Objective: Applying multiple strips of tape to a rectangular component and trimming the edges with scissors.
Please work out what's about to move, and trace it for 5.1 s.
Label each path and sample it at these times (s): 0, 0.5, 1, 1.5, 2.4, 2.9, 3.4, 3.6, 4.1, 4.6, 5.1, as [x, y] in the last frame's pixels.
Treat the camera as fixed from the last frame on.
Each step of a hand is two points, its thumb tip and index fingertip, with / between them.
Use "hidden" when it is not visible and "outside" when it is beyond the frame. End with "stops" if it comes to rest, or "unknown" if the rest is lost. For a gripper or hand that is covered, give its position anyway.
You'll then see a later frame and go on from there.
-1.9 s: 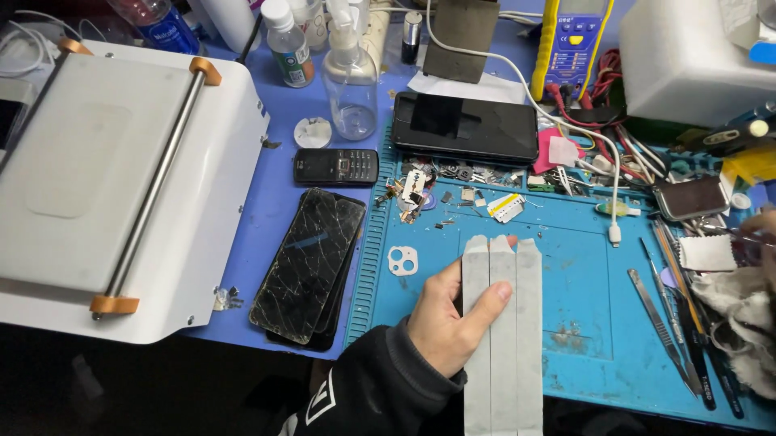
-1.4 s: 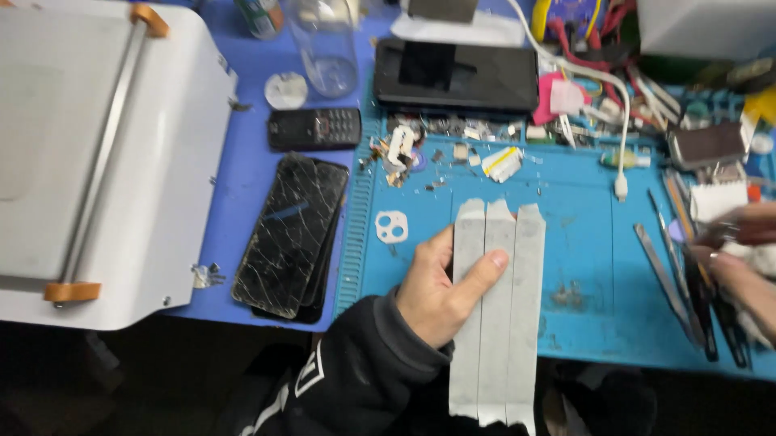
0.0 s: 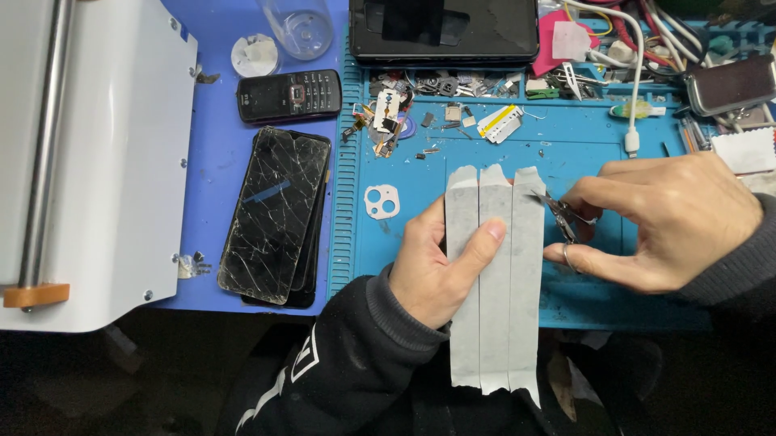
rectangular component covered in gray tape strips: [493, 280] [493, 279] [496, 278] [498, 293] [500, 291] [500, 291] [500, 294] [502, 287] [496, 280] stops
small metal scissors: [561, 218] [558, 215] [561, 211] [559, 216] [564, 219] [565, 219] [572, 229] [574, 225] [565, 223] [558, 220] [556, 217]
right hand: [553, 261]/[573, 210] [551, 254]/[573, 207] [553, 254]/[577, 213] [559, 256]/[574, 229] [563, 260]/[584, 236] [565, 260]/[582, 238] [567, 268]/[576, 233] [570, 264]/[581, 227] [562, 261]/[579, 232] [552, 251]/[574, 220] [548, 249]/[573, 217]

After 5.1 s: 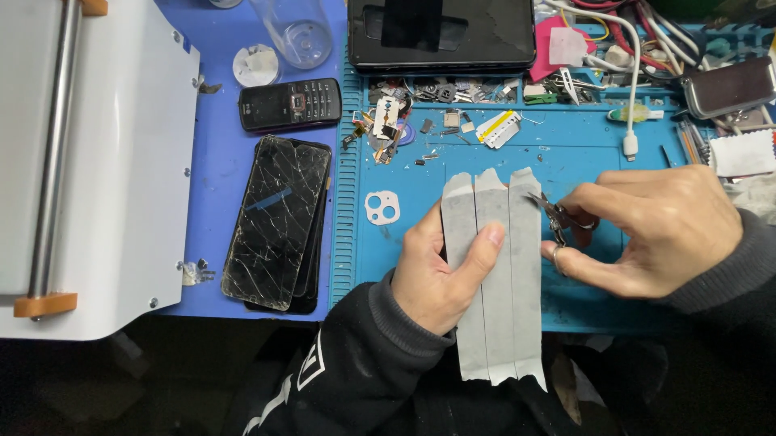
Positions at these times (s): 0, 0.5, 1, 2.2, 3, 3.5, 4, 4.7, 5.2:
rectangular component covered in gray tape strips: [495, 279] [498, 279] [499, 281] [504, 292] [500, 294] [497, 292] [499, 298] stops
small metal scissors: [555, 219] [555, 219] [559, 215] [568, 218] [578, 224] [590, 239] [578, 232] stops
left hand: [497, 233]/[505, 203] [499, 233]/[507, 207] [499, 231]/[507, 207] [510, 242]/[518, 212] [510, 250]/[518, 221] [507, 246]/[514, 217] [511, 253]/[519, 225] [508, 251]/[516, 228] [512, 251]/[519, 233]
right hand: [548, 252]/[572, 219] [553, 254]/[575, 221] [560, 253]/[581, 227] [566, 254]/[579, 216] [581, 263]/[590, 215] [601, 286]/[595, 239] [580, 278]/[580, 230] [597, 272]/[587, 227] [581, 274]/[586, 229]

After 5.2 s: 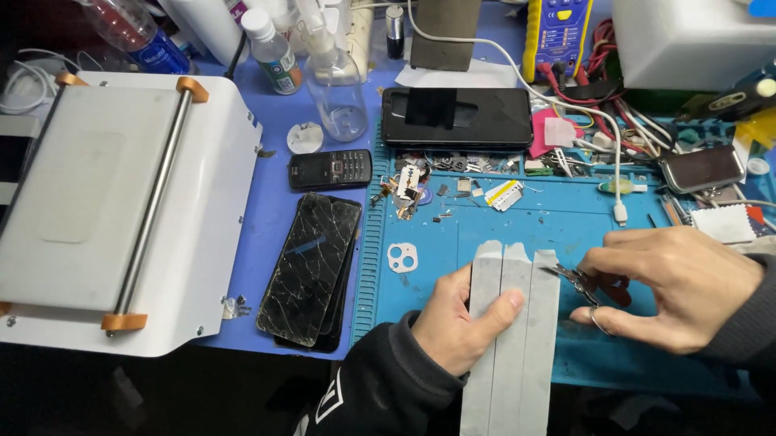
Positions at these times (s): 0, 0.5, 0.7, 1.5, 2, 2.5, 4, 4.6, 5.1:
right hand: [585, 326]/[590, 285] [586, 323]/[589, 277] [590, 321]/[591, 276] [610, 316]/[586, 274] [616, 315]/[595, 272] [613, 325]/[593, 280] [609, 328]/[599, 279] [593, 322]/[581, 267] [597, 323]/[586, 277]

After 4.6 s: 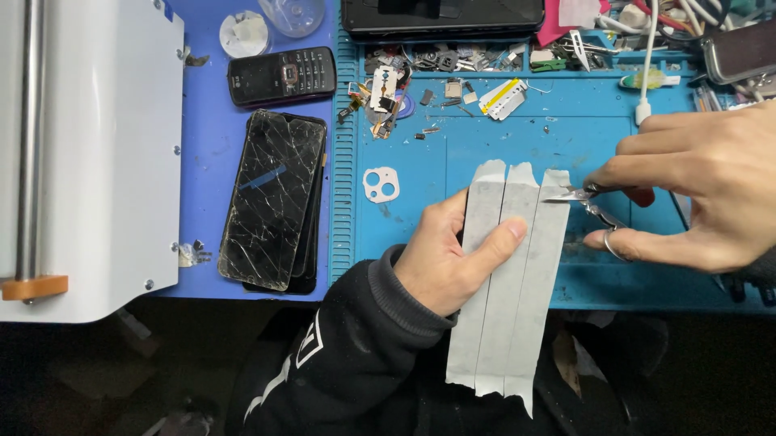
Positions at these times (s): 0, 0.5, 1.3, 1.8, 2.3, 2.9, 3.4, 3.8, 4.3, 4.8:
left hand: [521, 230]/[529, 209] [519, 228]/[527, 208] [523, 233]/[530, 209] [525, 238]/[535, 211] [526, 237]/[536, 213] [525, 238]/[535, 222] [526, 238]/[535, 221] [528, 239]/[536, 223] [532, 241]/[542, 220] [530, 238]/[540, 216]
right hand: [605, 245]/[597, 182] [609, 246]/[602, 193] [610, 248]/[603, 192] [614, 247]/[603, 191] [629, 241]/[609, 194] [633, 242]/[610, 190] [636, 235]/[612, 190] [630, 243]/[610, 188] [621, 243]/[601, 191] [628, 235]/[611, 186]

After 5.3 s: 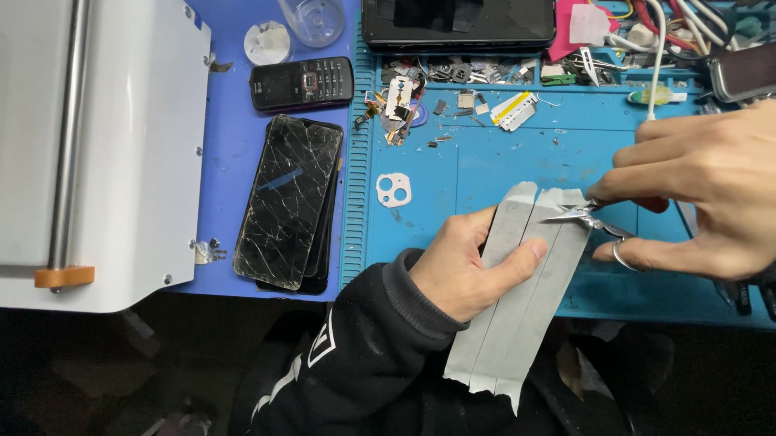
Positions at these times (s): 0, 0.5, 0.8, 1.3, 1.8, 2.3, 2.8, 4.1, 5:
left hand: [540, 250]/[552, 229] [540, 250]/[550, 226] [545, 255]/[559, 227] [545, 252]/[560, 224] [541, 250]/[555, 226] [539, 248]/[551, 228] [543, 255]/[558, 231] [552, 256]/[564, 238] [552, 258]/[568, 237]
right hand: [616, 255]/[598, 201] [625, 255]/[608, 207] [621, 265]/[609, 215] [613, 265]/[604, 217] [617, 261]/[606, 220] [615, 257]/[604, 218] [603, 261]/[599, 215] [602, 253]/[594, 209] [606, 255]/[596, 217]

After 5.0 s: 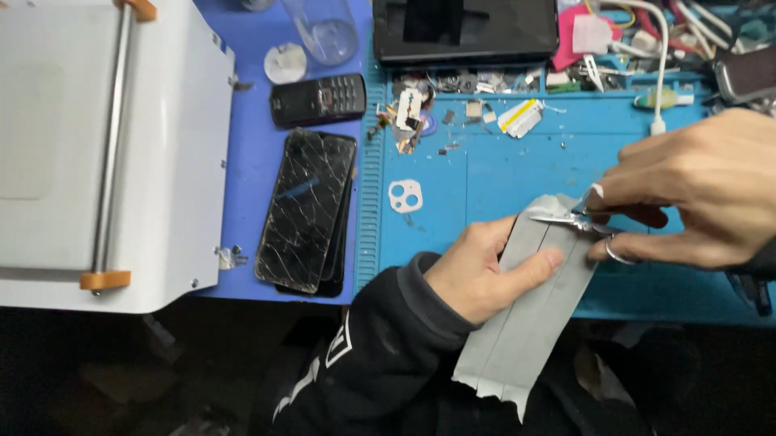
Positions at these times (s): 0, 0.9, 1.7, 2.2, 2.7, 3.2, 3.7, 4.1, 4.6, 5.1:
rectangular component covered in gray tape strips: [526, 303] [549, 297] [547, 298] [540, 303] [537, 306] [536, 306] [539, 313] [542, 314] [544, 317] [548, 279]
small metal scissors: [580, 223] [591, 221] [594, 220] [593, 226] [592, 228] [588, 227] [600, 234] [605, 235] [604, 233] [648, 170]
left hand: [557, 261]/[573, 241] [552, 251]/[568, 243] [552, 253]/[563, 252] [556, 259]/[568, 254] [558, 262]/[576, 247] [557, 261]/[570, 253] [564, 268]/[572, 261] [570, 271]/[573, 273] [571, 273]/[566, 278] [538, 223]/[551, 213]
right hand: [614, 260]/[603, 224] [614, 259]/[610, 222] [620, 262]/[612, 223] [617, 269]/[609, 227] [615, 270]/[609, 228] [609, 267]/[601, 224] [623, 271]/[615, 225] [633, 267]/[622, 221] [632, 265]/[621, 225] [668, 216]/[654, 169]

